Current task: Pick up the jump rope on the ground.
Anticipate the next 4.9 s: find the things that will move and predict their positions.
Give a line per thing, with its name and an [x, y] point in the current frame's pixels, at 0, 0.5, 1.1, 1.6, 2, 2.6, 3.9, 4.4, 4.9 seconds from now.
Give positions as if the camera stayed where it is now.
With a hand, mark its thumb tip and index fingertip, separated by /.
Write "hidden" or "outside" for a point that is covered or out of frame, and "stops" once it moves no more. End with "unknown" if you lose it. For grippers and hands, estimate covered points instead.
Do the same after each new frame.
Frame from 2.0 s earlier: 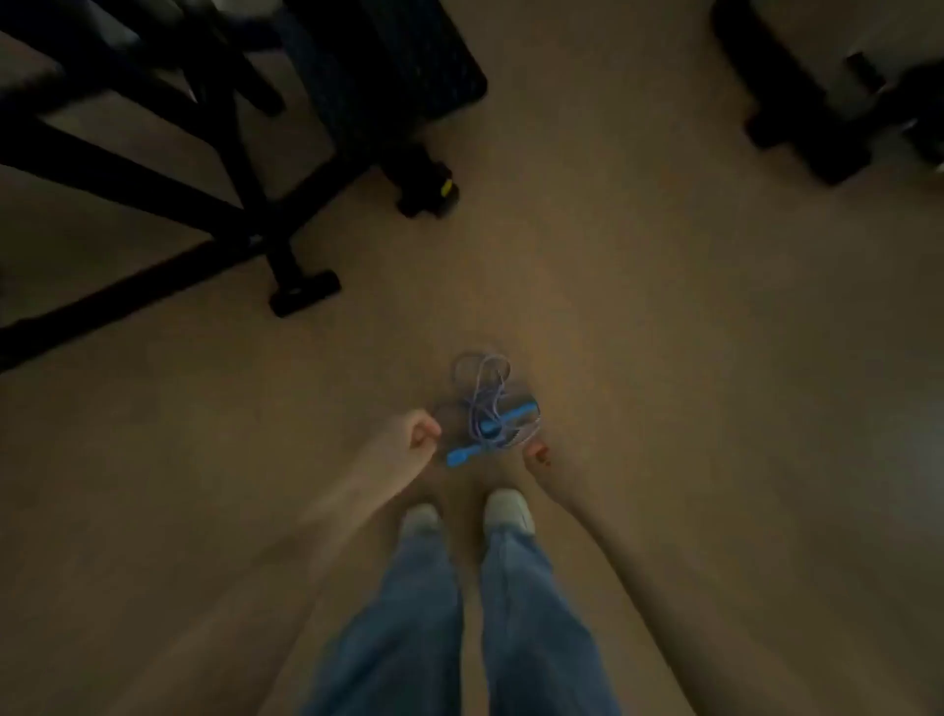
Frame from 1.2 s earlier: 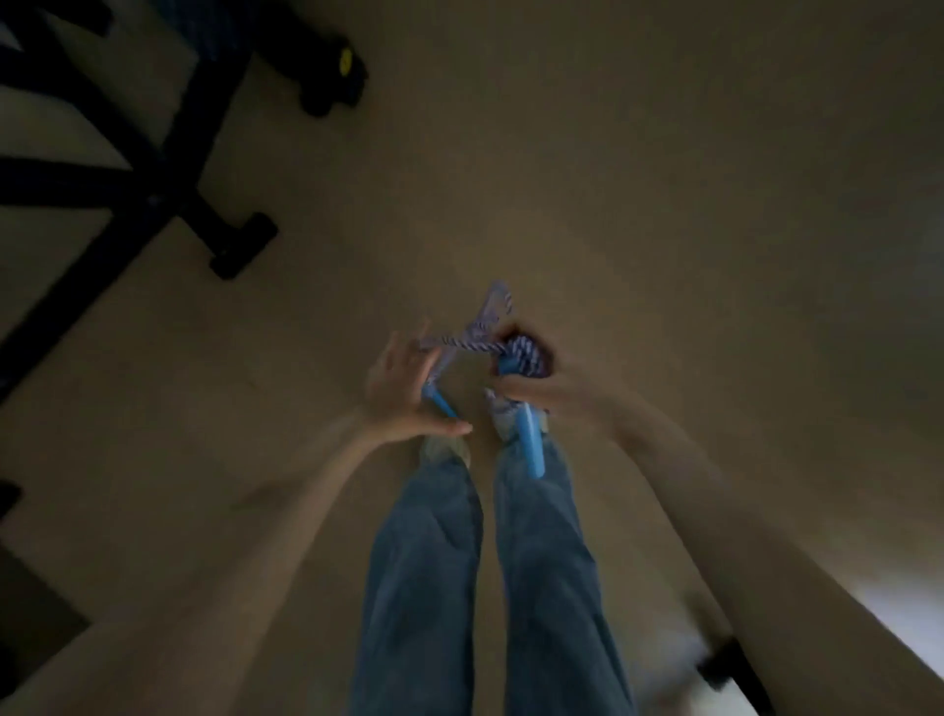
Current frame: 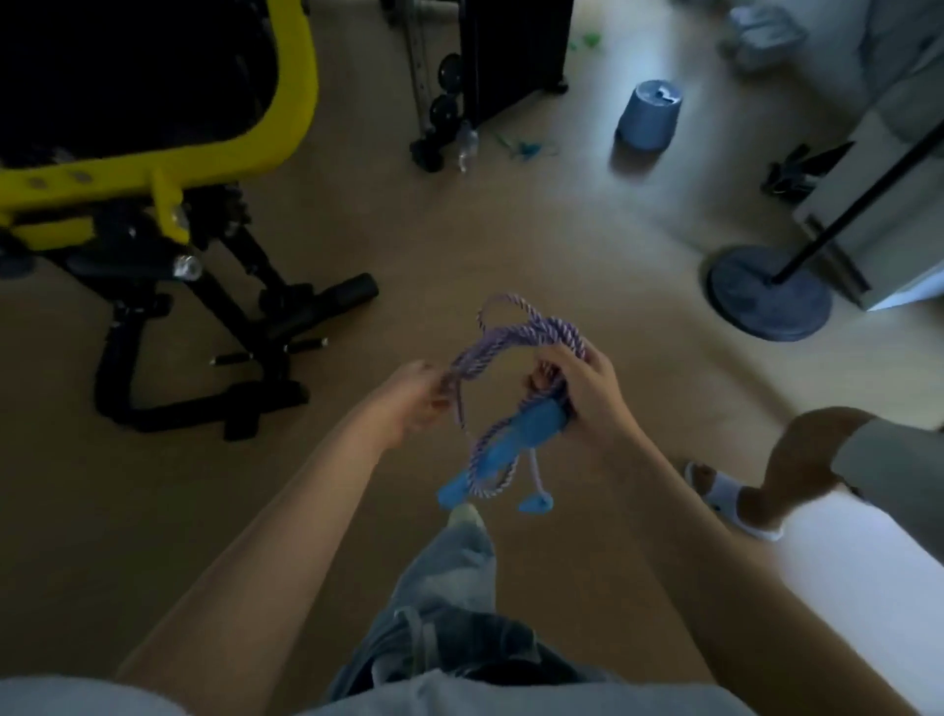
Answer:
purple braided jump rope with blue handles: [519, 376] [605, 115] outside [584, 24] [561, 115] [589, 28] outside outside hidden
teal jump rope with green handles: [527, 149] [527, 149] [527, 149] [527, 149] [528, 148] [568, 62] outside hidden hidden
left hand: [455, 371]/[461, 378] [558, 160]/[561, 162] outside [548, 32]/[548, 37] [536, 128]/[537, 128] [572, 28]/[576, 23] outside outside outside
right hand: [532, 353]/[543, 355] [610, 96]/[618, 80] [573, 14]/[573, 9] [582, 27]/[582, 28] [560, 118]/[562, 119] [581, 37]/[592, 20] outside outside outside

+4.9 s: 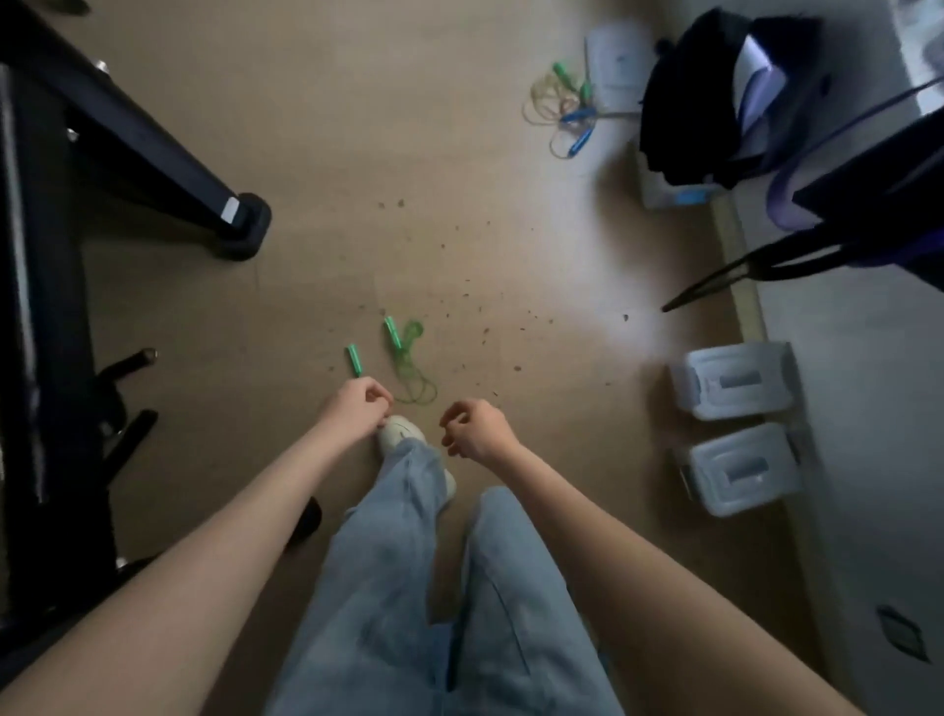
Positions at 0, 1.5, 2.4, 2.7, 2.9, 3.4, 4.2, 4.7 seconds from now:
green jump rope with green handles: [400, 350] outside outside outside [561, 22] [539, 8] outside outside
red jump rope with green handles: [569, 95] [569, 95] [569, 95] [569, 95] [569, 95] [576, 51] outside outside
yellow jump rope with dark blue handles: [568, 130] [568, 130] [568, 130] [568, 130] [568, 130] [546, 73] outside outside
left hand: [377, 402]/[392, 405] outside outside outside outside outside outside outside
right hand: [457, 428]/[443, 432] outside outside outside/[593, 5] [567, 56]/[585, 70] [569, 48]/[575, 49] outside outside

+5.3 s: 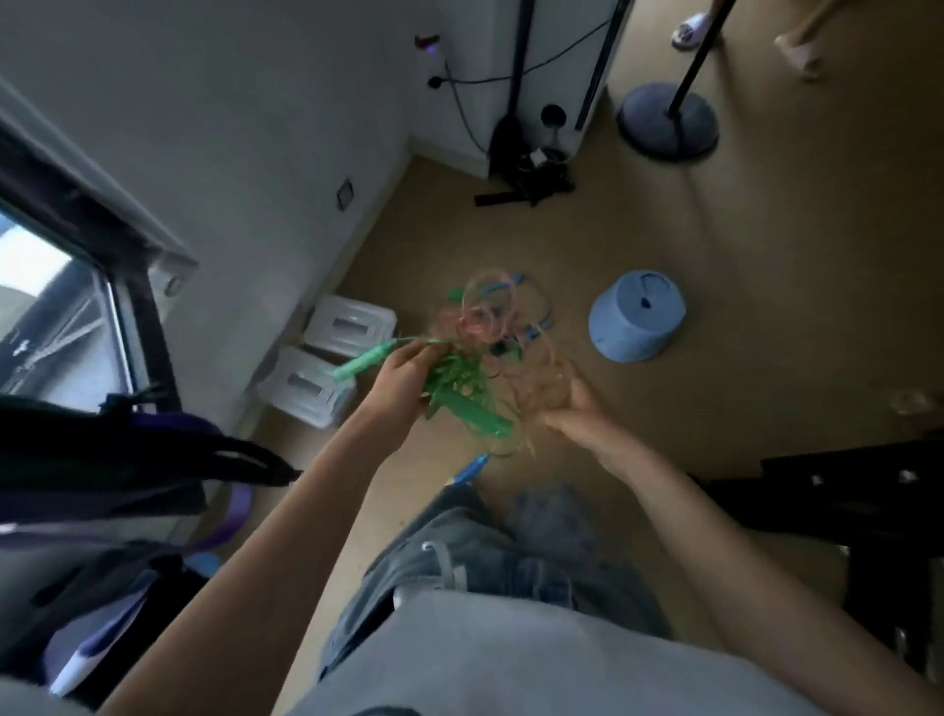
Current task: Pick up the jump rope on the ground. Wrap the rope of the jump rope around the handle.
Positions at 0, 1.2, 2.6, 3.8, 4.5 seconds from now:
green jump rope with green handles: [457, 384] [492, 208] [488, 296] stops
red jump rope with green handles: [487, 314] [494, 131] [474, 266] [502, 218] [511, 214]
yellow jump rope with dark blue handles: [519, 406] [529, 188] [491, 276] stops
left hand: [442, 347]/[451, 351] [490, 148]/[491, 130] [470, 266]/[471, 271] [504, 208]/[518, 208] [518, 218]/[506, 223]
right hand: [530, 419]/[536, 357] [548, 133]/[519, 107] [476, 256]/[478, 255] [506, 179]/[512, 181] [508, 203]/[517, 203]

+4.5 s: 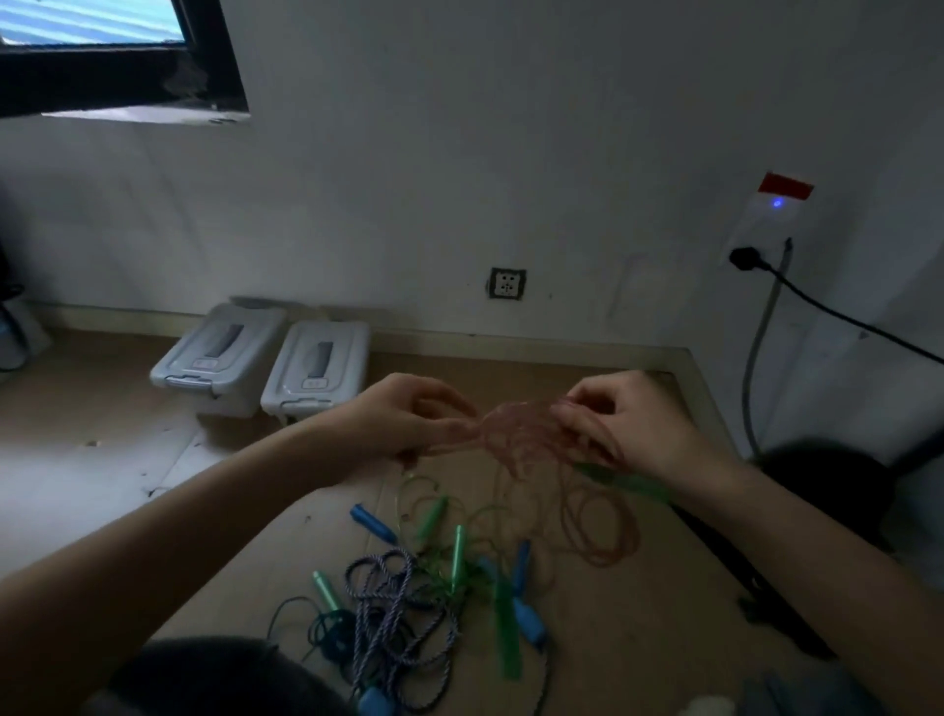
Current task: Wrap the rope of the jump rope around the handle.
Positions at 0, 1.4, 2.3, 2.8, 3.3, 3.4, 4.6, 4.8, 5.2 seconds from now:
red jump rope with green handles: [543, 450] [586, 508] [530, 453] [557, 412] [563, 462] [547, 448] [574, 499] [535, 476] [544, 496]
left hand: [482, 431]/[483, 426] [546, 488]/[545, 486] [502, 416]/[510, 440] [422, 465]/[419, 473] [487, 480]/[503, 427] [538, 457]/[555, 439] [570, 512]/[588, 511] [530, 442]/[543, 453] [555, 474]/[545, 498]
right hand: [538, 402]/[550, 422] [602, 363]/[610, 434] [631, 360]/[613, 376] [636, 396]/[632, 397] [593, 406]/[572, 403] [580, 411]/[564, 398] [631, 340]/[607, 358] [607, 398]/[581, 415] [551, 481]/[554, 476]

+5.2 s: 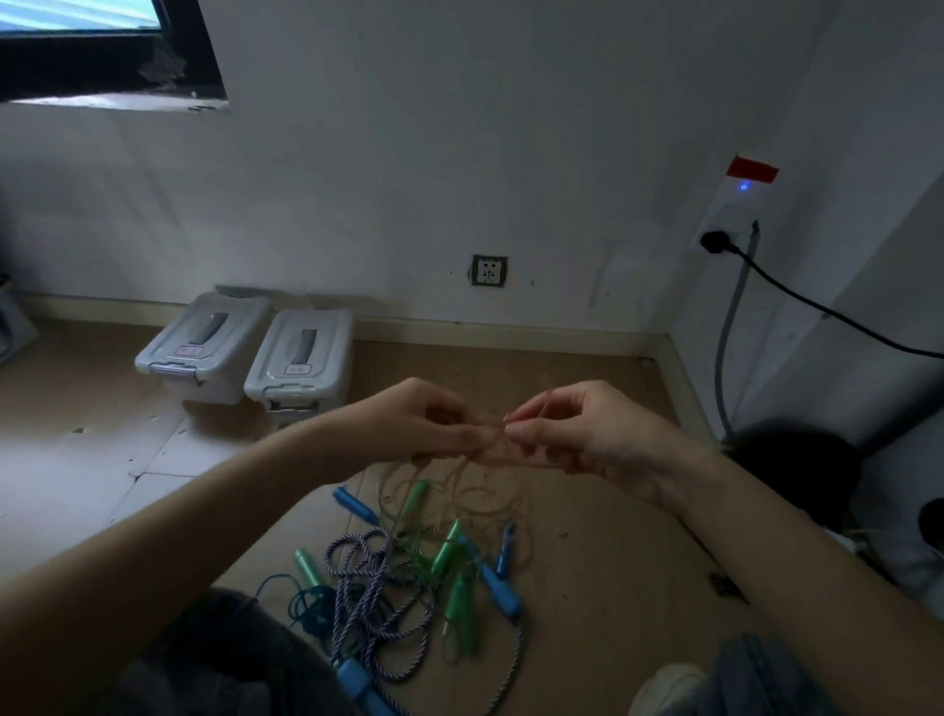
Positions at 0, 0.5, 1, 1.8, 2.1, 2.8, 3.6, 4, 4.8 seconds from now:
red jump rope with green handles: [491, 458] [521, 451] [498, 452] [462, 443] [520, 441] [429, 456] [486, 477] [499, 448] [492, 486]
left hand: [502, 437]/[491, 458] [493, 411]/[500, 421] [483, 402]/[495, 417] [447, 395]/[453, 397] [470, 424]/[468, 436] [440, 339]/[469, 305] [506, 440]/[512, 448] [442, 432]/[427, 451] [521, 430]/[496, 464]
right hand: [498, 444]/[502, 440] [536, 388]/[530, 382] [529, 395]/[547, 407] [483, 421]/[501, 436] [601, 337]/[600, 346] [518, 449]/[522, 420] [499, 471]/[488, 407] [582, 375]/[575, 374] [507, 492]/[495, 393]

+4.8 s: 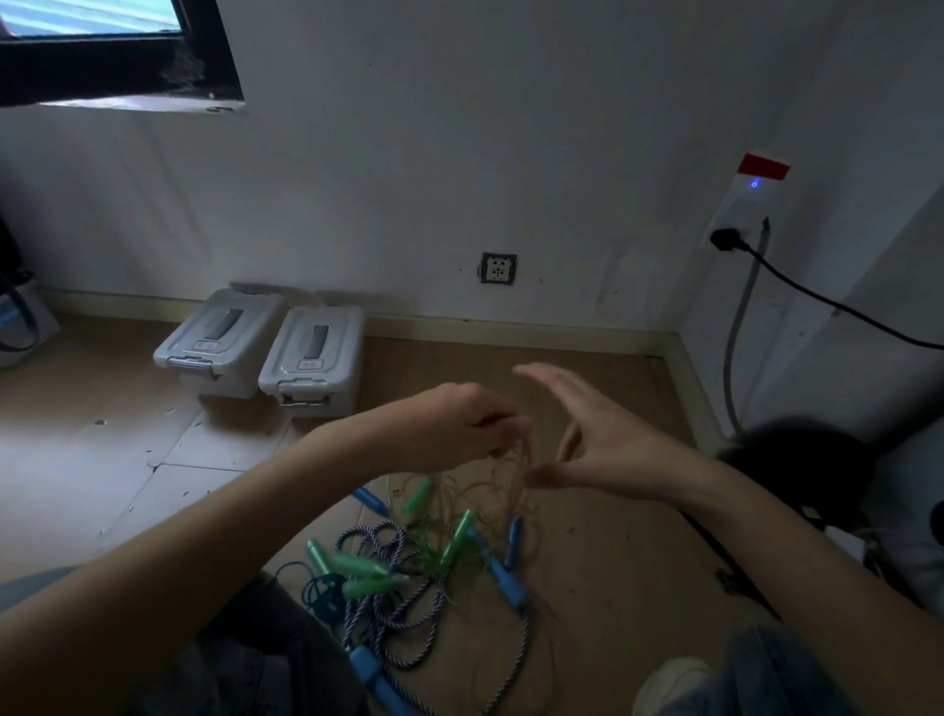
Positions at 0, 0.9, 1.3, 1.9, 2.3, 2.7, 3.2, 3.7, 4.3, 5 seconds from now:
red jump rope with green handles: [501, 472] [505, 467] [515, 448] [494, 450] [490, 473] [495, 459] [482, 504] [542, 567] [525, 392] [517, 382]
left hand: [530, 419]/[505, 451] [493, 443]/[468, 483] [494, 454]/[495, 467] [494, 479]/[506, 473] [484, 502]/[482, 489] [489, 480]/[497, 481] [469, 521]/[458, 537] [520, 587]/[532, 611] [522, 422]/[549, 410] [521, 407]/[542, 394]
right hand: [515, 479]/[504, 384] [575, 407]/[570, 399] [534, 412]/[534, 435] [536, 419]/[528, 435] [516, 469]/[514, 472] [529, 437]/[524, 453] [518, 500]/[501, 495] [517, 529]/[523, 527] [527, 406]/[560, 455] [523, 420]/[493, 439]

